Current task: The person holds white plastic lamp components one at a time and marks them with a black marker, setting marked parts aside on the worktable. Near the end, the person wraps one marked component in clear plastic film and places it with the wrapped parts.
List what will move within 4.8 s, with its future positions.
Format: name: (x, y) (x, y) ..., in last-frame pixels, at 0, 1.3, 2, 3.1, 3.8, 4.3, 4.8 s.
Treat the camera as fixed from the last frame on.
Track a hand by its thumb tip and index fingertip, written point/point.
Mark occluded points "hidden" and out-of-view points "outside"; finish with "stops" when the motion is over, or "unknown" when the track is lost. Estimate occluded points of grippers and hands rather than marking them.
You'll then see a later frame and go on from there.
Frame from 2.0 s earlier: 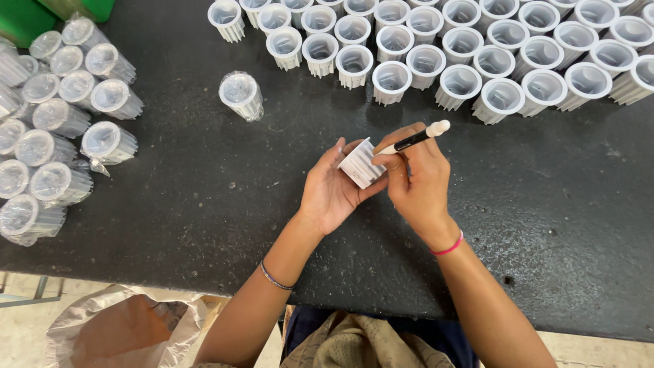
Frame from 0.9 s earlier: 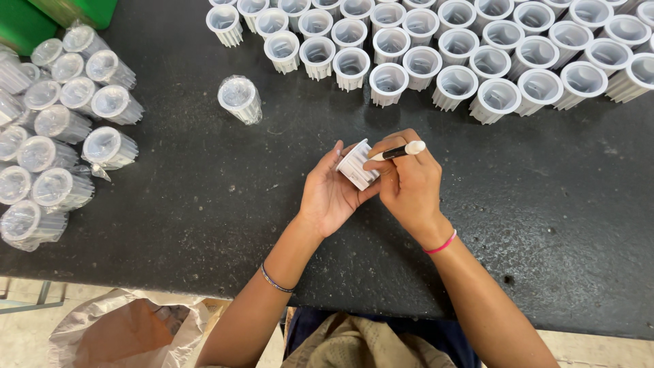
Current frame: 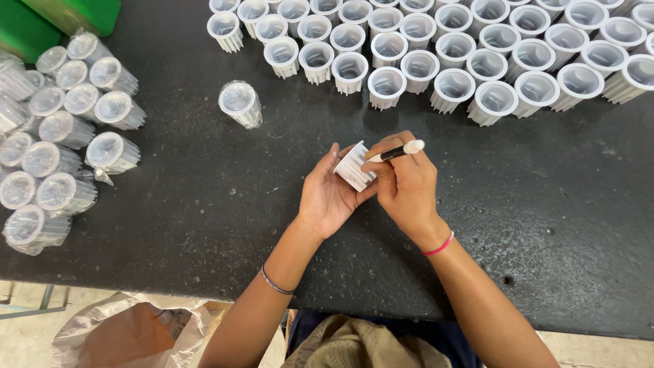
black and white marker pen: (393, 153) (389, 153) (387, 154) (386, 152) (388, 150) (386, 151) (402, 140)
left hand: (331, 146)/(363, 147) (327, 144)/(360, 144) (326, 144)/(359, 145) (323, 140)/(357, 141) stops

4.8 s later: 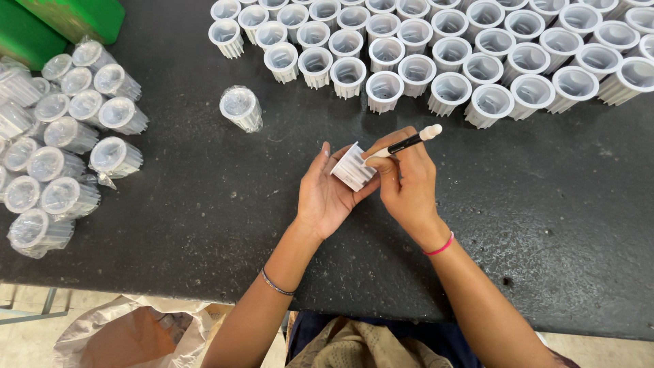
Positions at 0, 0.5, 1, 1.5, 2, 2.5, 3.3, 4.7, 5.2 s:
white ribbed plastic lamp component: (353, 168) (349, 165) (350, 166) (350, 163) (341, 157) (339, 153) (282, 89) (241, 47) (241, 47)
black and white marker pen: (403, 145) (392, 156) (380, 160) (448, 117) (489, 101) (488, 98) (489, 90) (446, 93) (405, 111)
small clear purple pen cap: hidden hidden hidden hidden hidden hidden (343, 154) (343, 154) (347, 135)
left hand: (322, 144)/(357, 146) (319, 144)/(354, 144) (321, 144)/(355, 146) (315, 140)/(350, 142) (311, 139)/(338, 136) (336, 151)/(334, 128) (301, 94)/(262, 75) (333, 138)/(329, 121) (346, 139)/(341, 132)
right hand: (380, 154)/(374, 154) (373, 160)/(368, 161) (373, 164)/(365, 162) (419, 121)/(414, 119) (480, 96)/(460, 98) (485, 91)/(462, 94) (484, 80)/(465, 86) (428, 93)/(425, 97) (387, 114)/(388, 112)

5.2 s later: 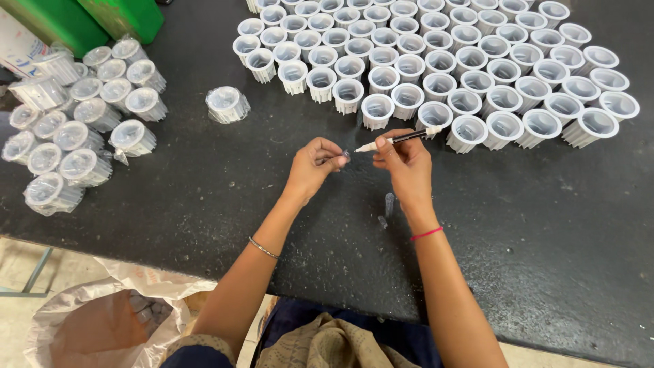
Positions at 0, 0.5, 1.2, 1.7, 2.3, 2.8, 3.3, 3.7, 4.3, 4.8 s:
black and white marker pen: (396, 139) (389, 143) (388, 148) (173, 122) (186, 135) stops
small clear purple pen cap: (344, 155) (355, 160) (354, 166) (281, 163) (180, 160) stops
white ribbed plastic lamp component: (228, 104) (228, 104) (228, 104) (228, 104) (207, 109) (305, 138) (344, 168) (336, 160) (317, 143) (335, 166)
clear plastic wrapper: (228, 103) (228, 103) (228, 103) (228, 103) (207, 109) (305, 138) (345, 167) (346, 161) (344, 149) (361, 180)
left hand: (344, 159)/(340, 152) (351, 164)/(351, 156) (353, 165)/(355, 159) (174, 146)/(165, 143) (250, 117)/(197, 90) (320, 155)/(309, 120) (345, 187)/(353, 154) (340, 182)/(334, 150) (323, 169)/(314, 136) (332, 192)/(334, 158)
right hand: (381, 140)/(383, 139) (372, 149)/(376, 147) (374, 155)/(376, 151) (387, 146)/(370, 149) (371, 159)/(373, 150) (358, 163)/(359, 155) (351, 182)/(352, 170) (379, 168)/(376, 168) (393, 158)/(382, 160) (372, 186)/(368, 168)

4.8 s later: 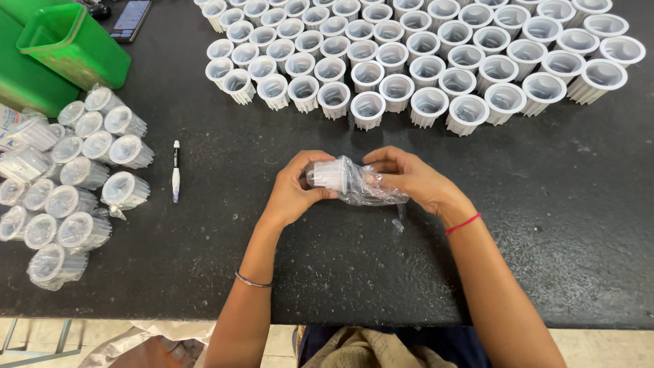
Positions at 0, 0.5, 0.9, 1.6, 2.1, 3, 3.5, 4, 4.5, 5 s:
white ribbed plastic lamp component: (330, 175) (333, 179) (321, 172) (322, 175) (343, 178) (365, 152) (348, 158) (340, 166) (330, 164) (295, 141)
clear plastic wrapper: (361, 182) (364, 187) (354, 168) (348, 168) (364, 178) (288, 188) (321, 222) (322, 224) (324, 221) (300, 211)
left hand: (335, 196)/(329, 161) (336, 201)/(334, 166) (322, 192)/(316, 155) (319, 192)/(316, 157) (342, 189)/(334, 161) (252, 162)/(246, 149) (340, 178)/(332, 155) (341, 186)/(329, 150) (338, 181)/(323, 148) (279, 150)/(302, 152)
right hand: (373, 182)/(366, 164) (364, 193)/(361, 169) (395, 143)/(397, 148) (373, 185)/(363, 143) (363, 178)/(362, 177) (386, 148)/(378, 156) (368, 164)/(362, 159) (359, 185)/(346, 175) (348, 185)/(351, 162) (363, 164)/(364, 147)

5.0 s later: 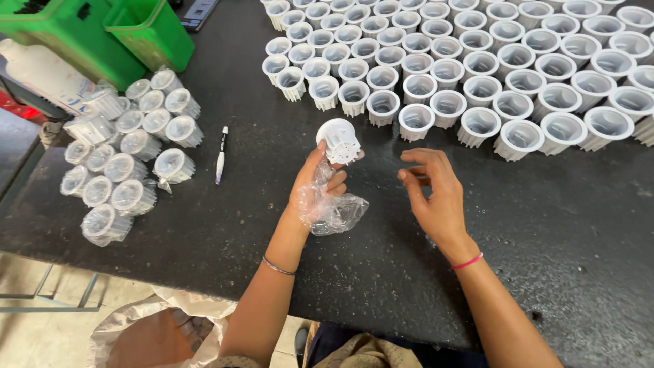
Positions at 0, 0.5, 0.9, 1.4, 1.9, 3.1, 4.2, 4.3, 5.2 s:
white ribbed plastic lamp component: (339, 141) (361, 156) (376, 164) (378, 164) (393, 170) (387, 172) (371, 164) (367, 162) (359, 163)
clear plastic wrapper: (333, 210) (355, 218) (361, 224) (358, 221) (358, 219) (356, 217) (351, 217) (351, 216) (346, 214)
left hand: (320, 148)/(342, 153) (357, 169)/(352, 140) (362, 165)/(368, 157) (366, 167)/(368, 156) (370, 171)/(372, 162) (363, 170)/(367, 163) (352, 163)/(355, 161) (348, 162)/(352, 162) (342, 161)/(348, 165)
right hand: (402, 173)/(407, 156) (382, 187)/(394, 156) (384, 187)/(396, 155) (378, 192)/(397, 155) (417, 167)/(386, 173) (409, 169)/(381, 180) (400, 177)/(384, 179) (399, 179)/(382, 177) (393, 176)/(372, 177)

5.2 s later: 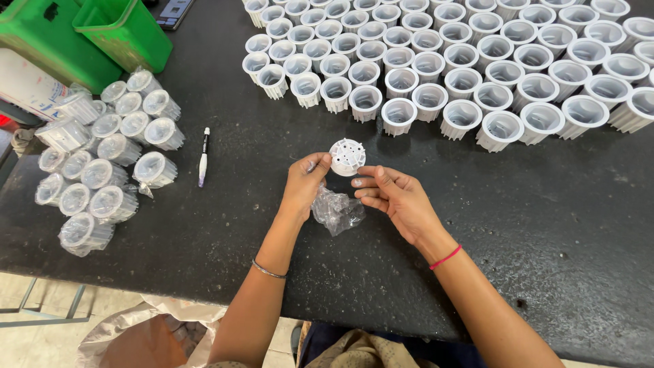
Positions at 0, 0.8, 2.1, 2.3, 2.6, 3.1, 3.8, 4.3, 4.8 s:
white ribbed plastic lamp component: (346, 157) (349, 157) (616, 127) (616, 127) hidden hidden hidden hidden hidden
clear plastic wrapper: (336, 210) (336, 208) (316, 167) (315, 160) (295, 188) (136, 336) hidden hidden hidden
left hand: (330, 156)/(336, 160) (327, 158)/(334, 159) (300, 131)/(298, 130) (326, 165)/(306, 138) (286, 210)/(291, 189) (140, 333)/(126, 326) (268, 258)/(261, 264) (272, 252)/(267, 252) (166, 298)/(157, 291)
right hand: (381, 169)/(360, 171) (382, 163)/(366, 164) (538, 143)/(555, 129) (436, 170)/(440, 152) (395, 187)/(390, 174) (396, 195)/(392, 193) (413, 197)/(410, 195) (421, 209)/(417, 206) (384, 220)/(378, 213)

